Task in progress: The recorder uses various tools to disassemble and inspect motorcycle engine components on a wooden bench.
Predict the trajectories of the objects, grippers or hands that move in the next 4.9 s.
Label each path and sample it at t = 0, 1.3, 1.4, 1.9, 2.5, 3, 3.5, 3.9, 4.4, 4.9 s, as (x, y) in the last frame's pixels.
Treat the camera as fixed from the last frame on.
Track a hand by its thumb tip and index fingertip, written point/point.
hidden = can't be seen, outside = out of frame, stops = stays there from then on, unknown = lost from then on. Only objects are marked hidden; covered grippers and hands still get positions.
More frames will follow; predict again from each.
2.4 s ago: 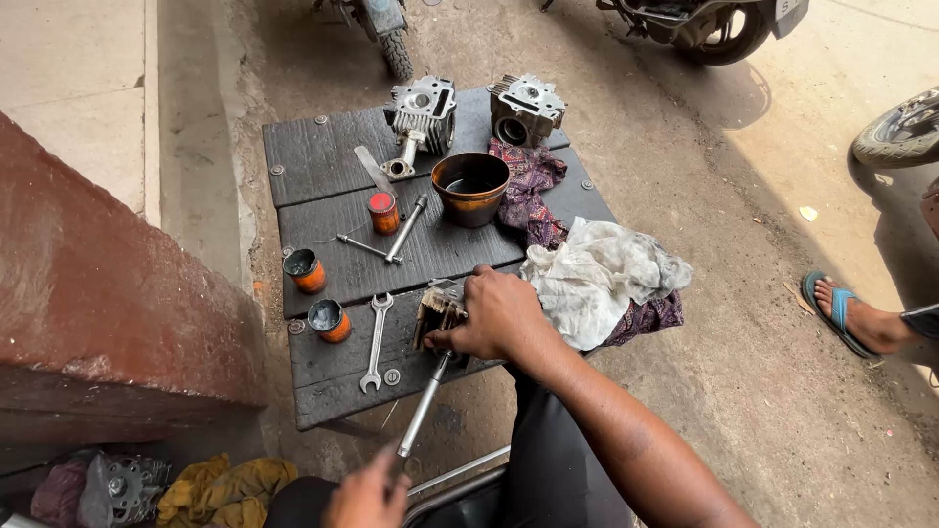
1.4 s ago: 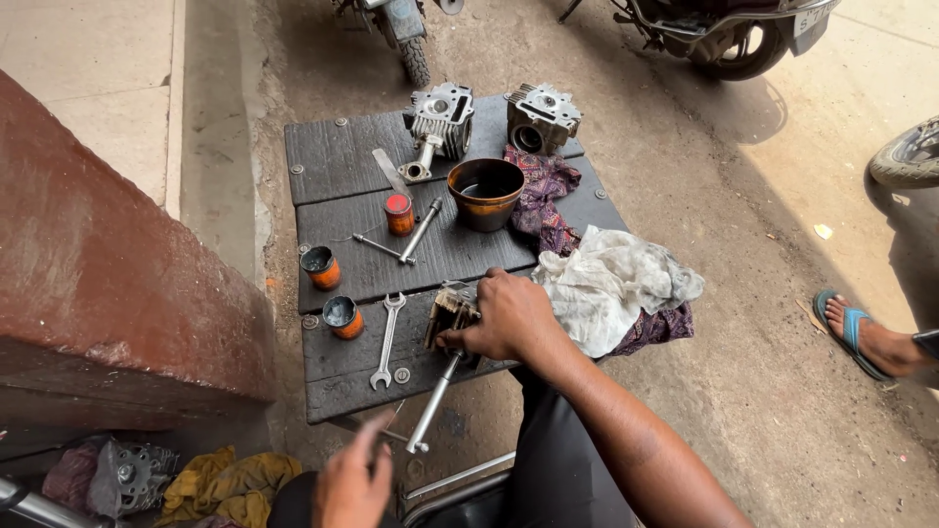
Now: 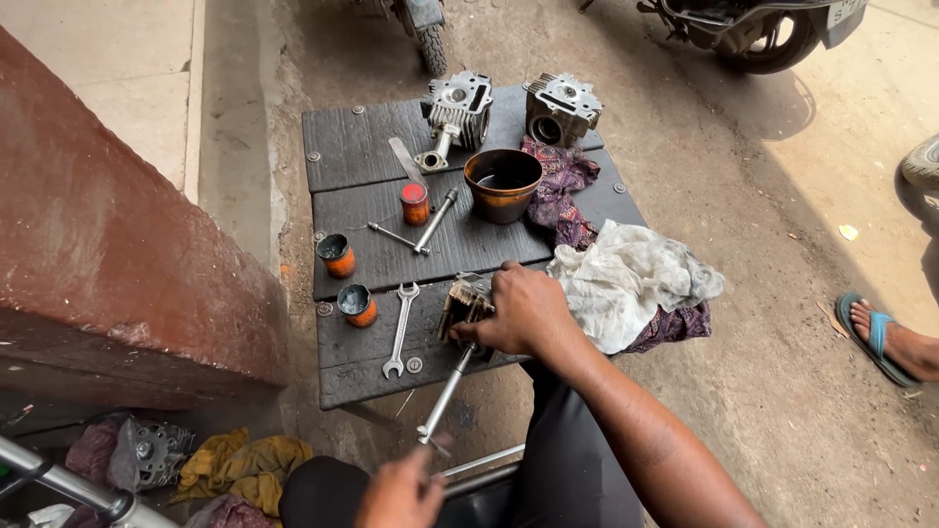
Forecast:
long T-handle socket wrench: (443, 399) (443, 425) (438, 412) (444, 432) (440, 406) (443, 401) (436, 400) (438, 403) (432, 396) (447, 394)
dirty finned cylinder head with wire: (472, 315) (459, 330) (457, 327) (461, 334) (466, 326) (468, 320) (467, 323) (466, 324) (464, 319) (474, 318)
left hand: (438, 478)/(444, 435) (420, 446)/(456, 461) (426, 416)/(451, 424) (410, 448)/(455, 459) (453, 448)/(412, 399) (420, 476)/(420, 448) (405, 456)/(418, 420) (423, 468)/(433, 426) (402, 456)/(405, 408) (433, 470)/(441, 446)
right hand: (458, 333)/(515, 304) (447, 368)/(467, 269) (445, 365)/(466, 273) (448, 381)/(463, 287) (452, 343)/(510, 286) (454, 342)/(515, 305) (454, 338)/(511, 309) (451, 343)/(508, 306) (452, 340)/(510, 308) (458, 345)/(518, 291)

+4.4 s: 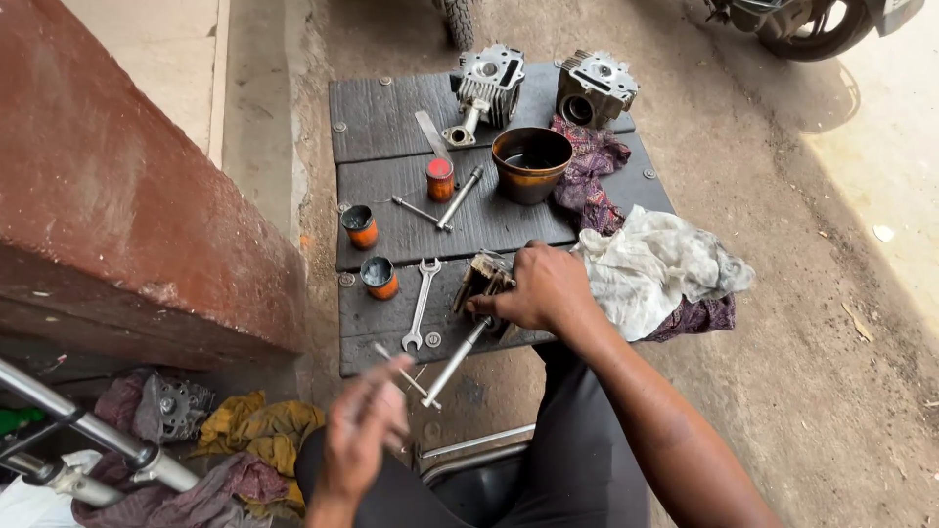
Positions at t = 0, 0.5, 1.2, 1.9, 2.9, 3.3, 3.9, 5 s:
long T-handle socket wrench: (453, 365) (467, 366) (464, 352) (461, 357) (460, 352) (460, 345) (457, 351) (455, 365)
left hand: (421, 420)/(427, 375) (449, 437)/(458, 415) (470, 444)/(459, 438) (480, 462)/(482, 434) (500, 480)/(500, 447) (441, 402)/(448, 361) (453, 436)/(462, 405) (434, 402)/(410, 394)
right hand: (476, 313)/(535, 286) (481, 318)/(544, 270) (486, 292)/(551, 277) (488, 284)/(538, 261) (489, 280)/(540, 261) (485, 277)/(533, 259) (484, 280)/(543, 270) (480, 286)/(532, 270)

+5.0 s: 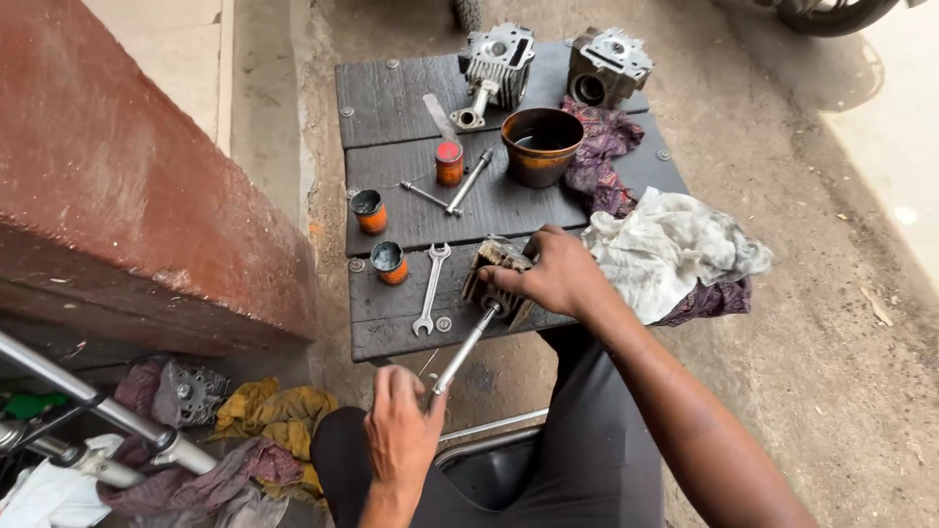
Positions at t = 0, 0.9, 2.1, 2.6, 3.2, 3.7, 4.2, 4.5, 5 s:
long T-handle socket wrench: (464, 352) (464, 378) (464, 385) (464, 378) (451, 415) (427, 374) (408, 399) (405, 404) (408, 407)
dirty finned cylinder head with wire: (500, 282) (495, 280) (489, 281) (488, 282) (497, 284) (493, 280) (525, 237) (561, 255) (545, 246)
left hand: (444, 387)/(421, 381) (452, 395)/(472, 395) (445, 397)/(472, 410) (447, 374)/(465, 380) (428, 427)/(455, 451) (420, 399)/(443, 418) (405, 426)/(428, 444) (400, 428)/(423, 447) (402, 434)/(427, 455)
right hand: (488, 274)/(540, 257) (476, 327)/(513, 230) (478, 327)/(506, 223) (474, 334)/(503, 232) (491, 334)/(509, 237) (460, 304)/(450, 212) (478, 243)/(474, 197) (518, 256)/(555, 209) (520, 230)/(536, 169)

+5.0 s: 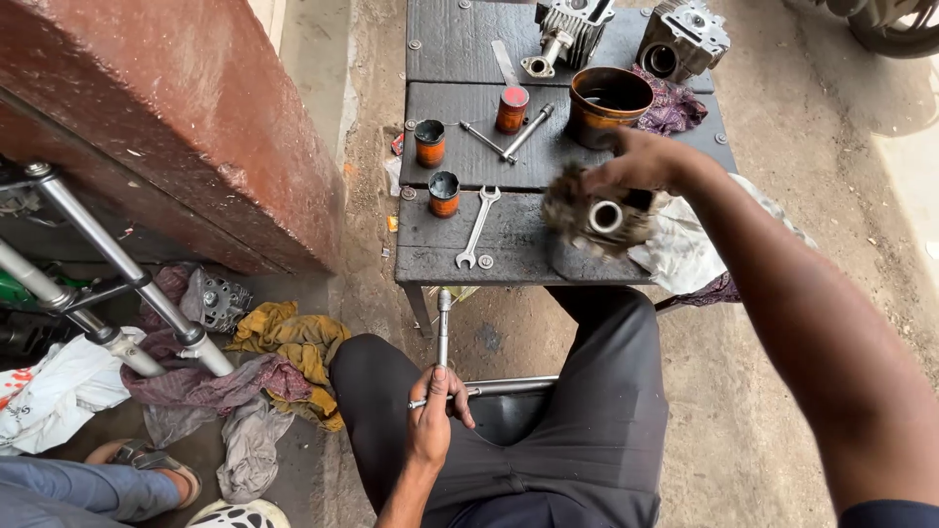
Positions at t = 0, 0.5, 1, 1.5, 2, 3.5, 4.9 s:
long T-handle socket wrench: (443, 345) (448, 348) (475, 337) (476, 333) (482, 337) (465, 352) (525, 281)
dirty finned cylinder head with wire: (599, 214) (567, 196) (568, 233) stops
open-ended steel spanner: (477, 227) (477, 227) (477, 227) (477, 227) (477, 227) (470, 243) (616, 190)
stained white rag: (704, 242) (704, 242) (704, 242) (727, 221) (715, 227) (722, 222) (722, 222)
left hand: (435, 368)/(454, 393) (441, 375)/(459, 401) (469, 359)/(482, 386) (469, 356)/(482, 384) (479, 361)/(487, 386) (466, 386)/(475, 411) (521, 299)/(499, 321)
right hand: (584, 191)/(604, 136) (557, 246)/(620, 181) (588, 275)/(660, 214) (712, 228)/(704, 213) (694, 225)/(728, 218) (476, 304)/(448, 288) (564, 225)/(595, 163)

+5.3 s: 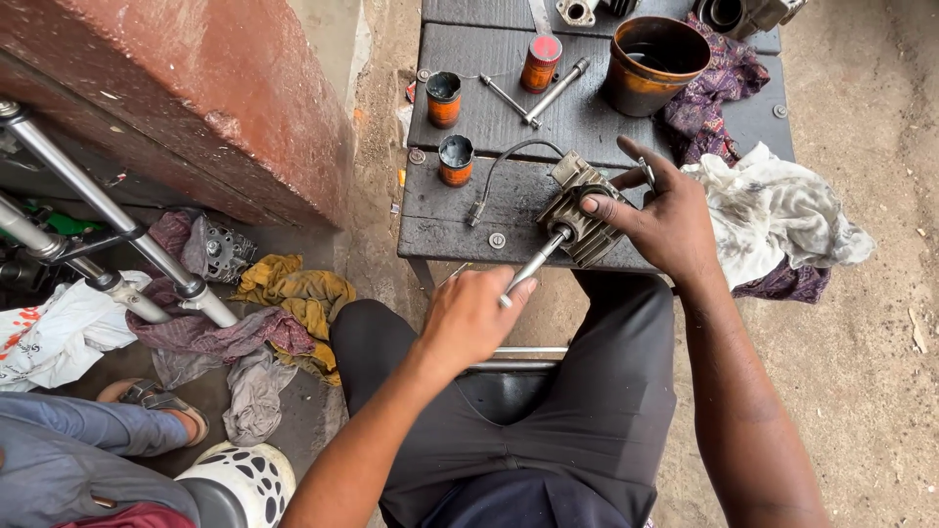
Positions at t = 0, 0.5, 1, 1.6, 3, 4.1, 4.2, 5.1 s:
long T-handle socket wrench: (533, 265) (531, 264) (524, 273) (512, 291) (522, 299) (545, 267) (550, 265) (538, 266)
open-ended steel spanner: (647, 172) (647, 167) (579, 145) (524, 195) (484, 220) (626, 164) (627, 159) (622, 145)
left hand: (528, 283)/(502, 300) (520, 297)/(498, 291) (516, 304)/(499, 285) (471, 293)/(494, 292) (527, 344)/(526, 344) (533, 323)/(544, 309) (535, 318)/(550, 301) (530, 285)/(521, 271)
right hand: (585, 211)/(626, 141) (580, 204)/(636, 134) (610, 121)/(556, 165) (527, 191)/(512, 205) (487, 233)/(487, 215) (654, 222)/(641, 208) (659, 229)/(650, 213) (611, 212)/(657, 154)

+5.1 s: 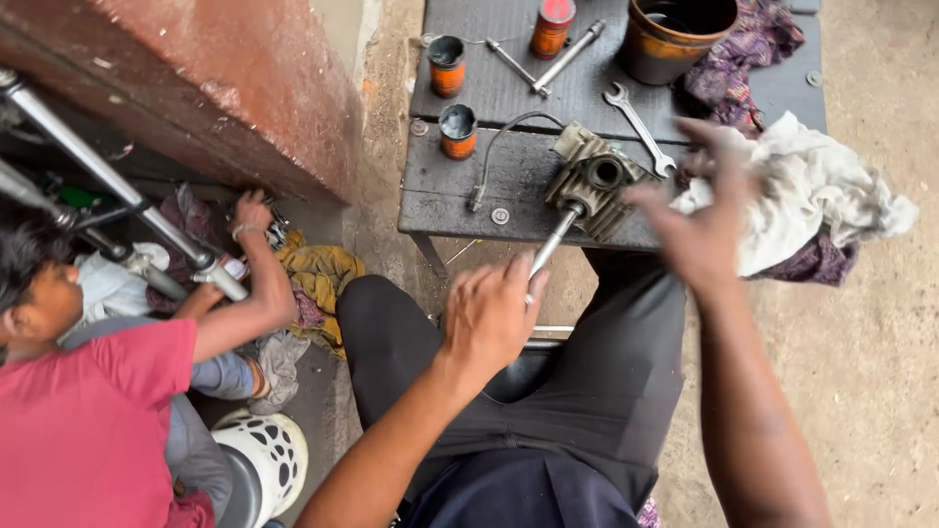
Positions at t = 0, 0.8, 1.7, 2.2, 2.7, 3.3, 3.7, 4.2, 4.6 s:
long T-handle socket wrench: (547, 248) (528, 275) (536, 263) (526, 266) (543, 247) (531, 253) (532, 257) (531, 248) (534, 241)
dirty finned cylinder head with wire: (599, 182) (598, 174) (600, 188) (586, 203) (601, 180) (603, 191) (607, 194) (607, 189) (615, 186)
left hand: (538, 268)/(529, 253) (525, 296)/(524, 311) (539, 297)/(514, 288) (493, 345)/(498, 322) (520, 306)/(527, 280) (516, 345)/(533, 322) (524, 365)/(564, 324) (456, 270)/(489, 218) (468, 281)/(466, 269)
right hand: (626, 191)/(680, 128) (556, 209)/(635, 131) (571, 190)/(654, 122) (550, 187)/(617, 117) (575, 155)/(651, 110) (567, 178)/(649, 91) (577, 172)/(646, 116) (582, 168)/(650, 117) (586, 165)/(652, 122)

